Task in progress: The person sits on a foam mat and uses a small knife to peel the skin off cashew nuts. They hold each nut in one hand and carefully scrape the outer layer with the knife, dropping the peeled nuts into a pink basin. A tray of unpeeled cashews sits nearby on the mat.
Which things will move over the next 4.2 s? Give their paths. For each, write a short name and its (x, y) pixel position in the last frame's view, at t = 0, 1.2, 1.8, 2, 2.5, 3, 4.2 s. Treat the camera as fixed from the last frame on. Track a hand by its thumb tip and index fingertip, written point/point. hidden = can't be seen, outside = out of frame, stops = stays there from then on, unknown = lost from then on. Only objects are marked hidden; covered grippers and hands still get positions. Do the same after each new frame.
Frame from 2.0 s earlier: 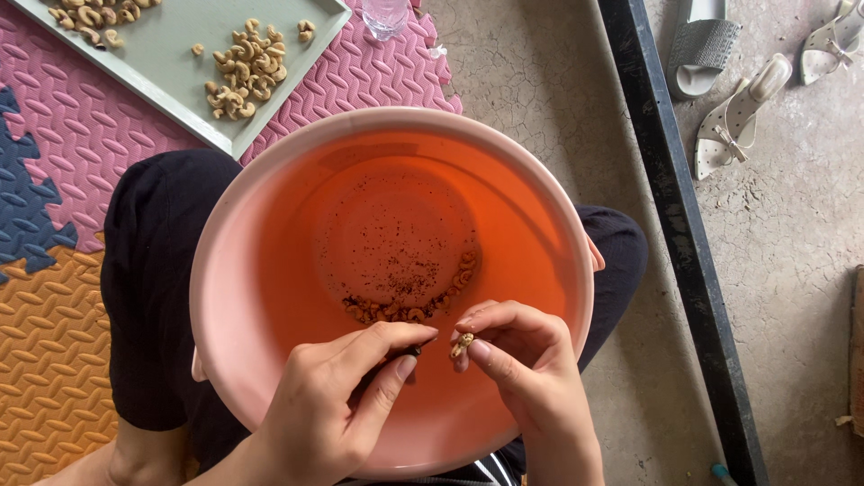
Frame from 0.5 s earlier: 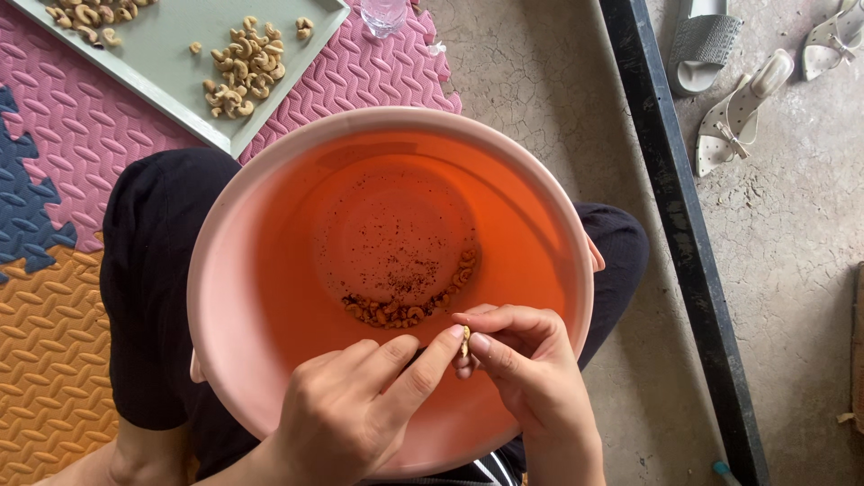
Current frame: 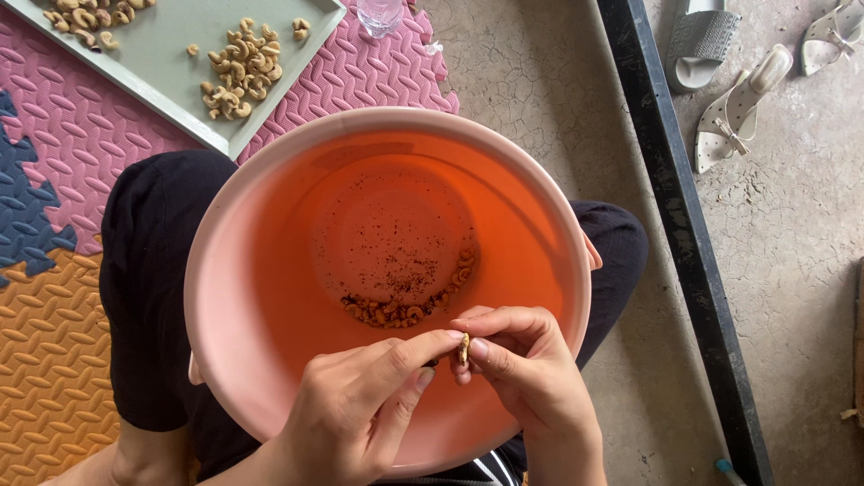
small black-handled knife: (431, 363) hidden hidden hidden (415, 350) hidden (423, 350)

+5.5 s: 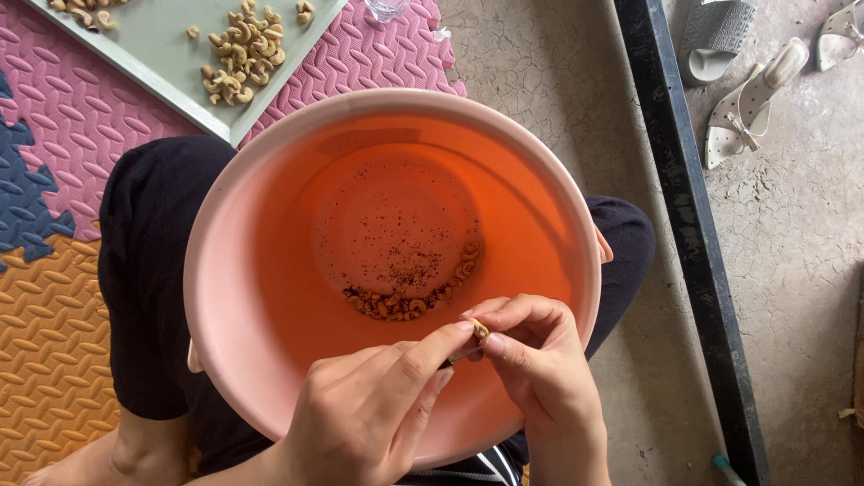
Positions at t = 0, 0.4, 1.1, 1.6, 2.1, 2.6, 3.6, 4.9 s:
small black-handled knife: (444, 363) (440, 356) (439, 356) (440, 351) (442, 347) (438, 347) (438, 356) hidden
left hand: (442, 373)/(463, 325) (437, 367)/(460, 321) (438, 366)/(458, 323) (438, 349)/(468, 304) (440, 356)/(466, 309) (442, 355)/(464, 309) (437, 367)/(468, 326) (438, 366)/(474, 341)
right hand: (487, 345)/(486, 328) (482, 351)/(492, 335) (480, 350)/(487, 336) (474, 341)/(489, 332) (477, 343)/(489, 333) (474, 343)/(488, 334) (492, 321)/(485, 307) (495, 332)/(491, 316)

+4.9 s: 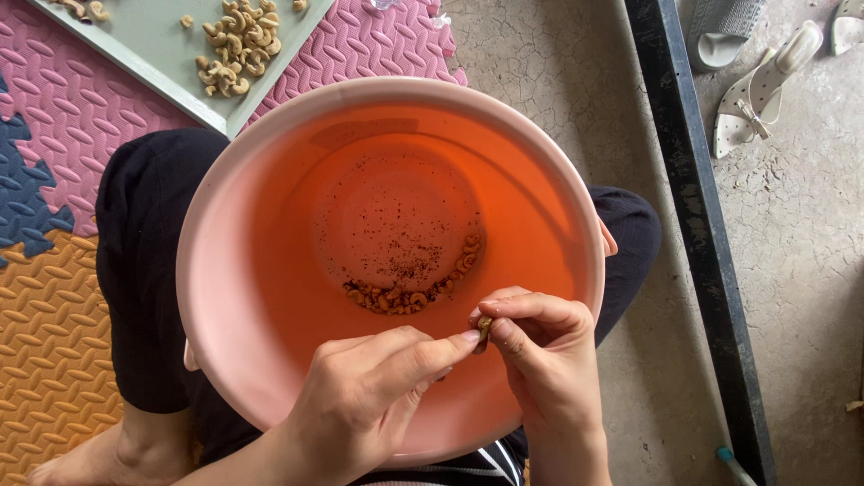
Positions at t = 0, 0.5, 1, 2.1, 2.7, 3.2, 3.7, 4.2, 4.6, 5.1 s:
left hand: (434, 363)/(471, 338) (435, 360)/(469, 335) (440, 368)/(460, 338) (437, 357)/(460, 334) (439, 369)/(460, 331) (434, 356)/(468, 326) (441, 354)/(469, 322) (446, 352)/(470, 319) (441, 360)/(470, 325) (426, 356)/(465, 328)
right hand: (493, 328)/(489, 312) (492, 328)/(489, 312) (487, 330)/(483, 316) (484, 330)/(476, 316) (494, 322)/(483, 310) (491, 335)/(487, 316) (490, 335)/(485, 316) (487, 335)/(487, 315) (487, 338)/(487, 321) (481, 341)/(483, 323)

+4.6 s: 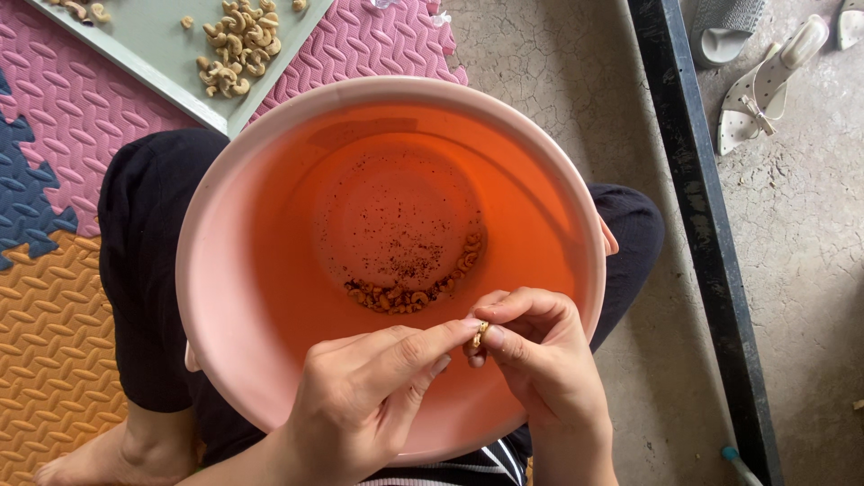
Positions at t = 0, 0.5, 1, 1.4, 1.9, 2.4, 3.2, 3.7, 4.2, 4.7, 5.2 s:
small black-handled knife: hidden hidden hidden (417, 339) hidden hidden hidden hidden hidden hidden (350, 354)
cashew nut: (479, 336) (473, 339) (472, 340) (473, 321) (486, 331) (498, 338) (489, 331) (490, 326) (499, 339) (495, 337) (420, 297)
left hand: (439, 360)/(468, 324) (424, 355)/(462, 327) (423, 359)/(461, 327) (413, 347)/(438, 308) (441, 370)/(465, 322) (436, 370)/(476, 332) (433, 364)/(474, 322) (432, 355)/(471, 323) (439, 379)/(471, 337) (442, 381)/(465, 334) (414, 330)/(400, 337)
right hand: (486, 337)/(486, 320) (480, 340)/(482, 322) (478, 344)/(480, 325) (490, 338)/(486, 316) (484, 340)/(489, 321) (492, 343)/(498, 327) (483, 342)/(498, 328) (487, 336)/(498, 327) (497, 349)/(508, 335) (493, 342)/(493, 318) (439, 308)/(428, 293)

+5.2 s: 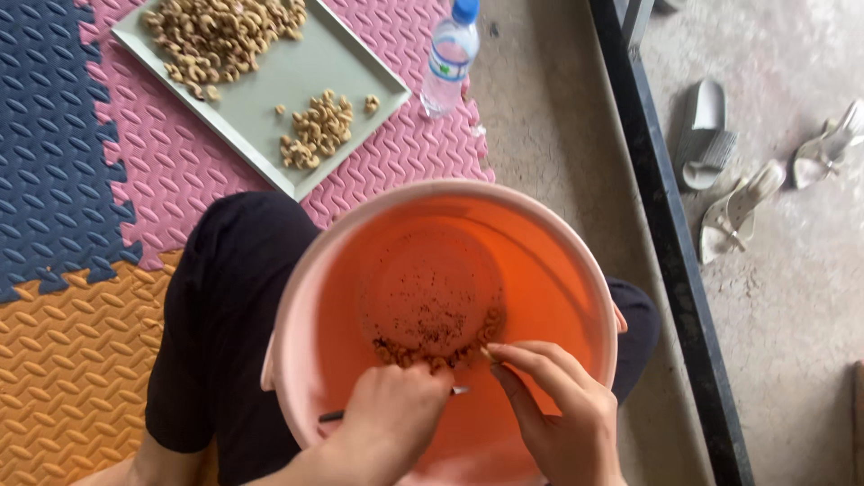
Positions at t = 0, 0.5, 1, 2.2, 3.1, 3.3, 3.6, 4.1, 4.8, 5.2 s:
small black-handled knife: (391, 405) hidden hidden (386, 400) (398, 441) (388, 456) (169, 279) (177, 221) (173, 238) (180, 224)
cashew nut: (487, 352) (323, 120) (280, 102) hidden hidden hidden hidden hidden hidden hidden
right hand: (501, 362)/(494, 350) (318, 123)/(330, 120) (282, 108)/(277, 96) (497, 297)/(458, 274) (480, 344)/(474, 330) (484, 333)/(481, 332) (480, 342)/(473, 344) (471, 351)/(460, 352) (473, 349)/(466, 345) (479, 375)/(470, 354)

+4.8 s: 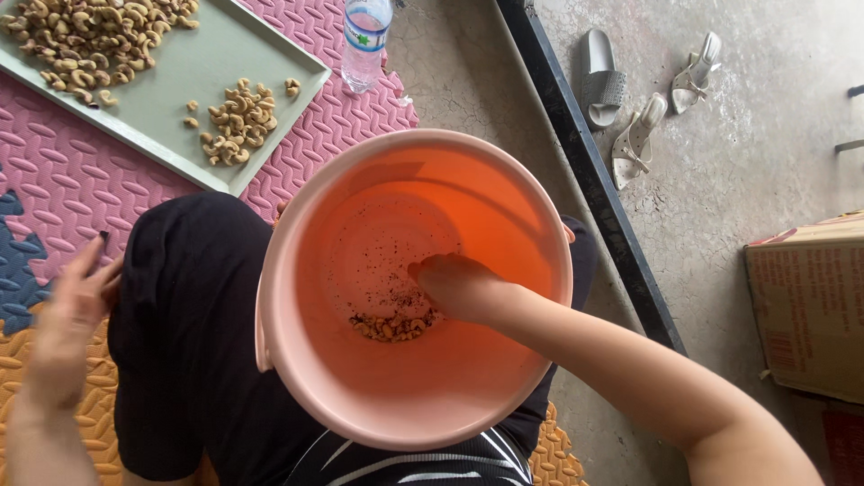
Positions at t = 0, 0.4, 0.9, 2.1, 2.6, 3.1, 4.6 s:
small black-handled knife: (100, 248) (96, 244) (84, 193) (476, 317) (481, 322) (471, 319) (468, 333)
cashew nut: hidden (455, 296) (476, 281) (488, 285) (486, 287) (488, 294) (486, 299)
left hand: (88, 285)/(94, 245) (109, 245)/(70, 243) (103, 203)/(112, 204) (486, 323)/(481, 275) (485, 331)/(486, 274) (474, 329)/(484, 279) (475, 342)/(487, 294)
right hand: (444, 294)/(437, 292) (460, 301)/(447, 287) (486, 293)/(468, 266) (503, 291)/(488, 277) (488, 301)/(484, 277) (489, 306)/(486, 284) (485, 304)/(482, 290)

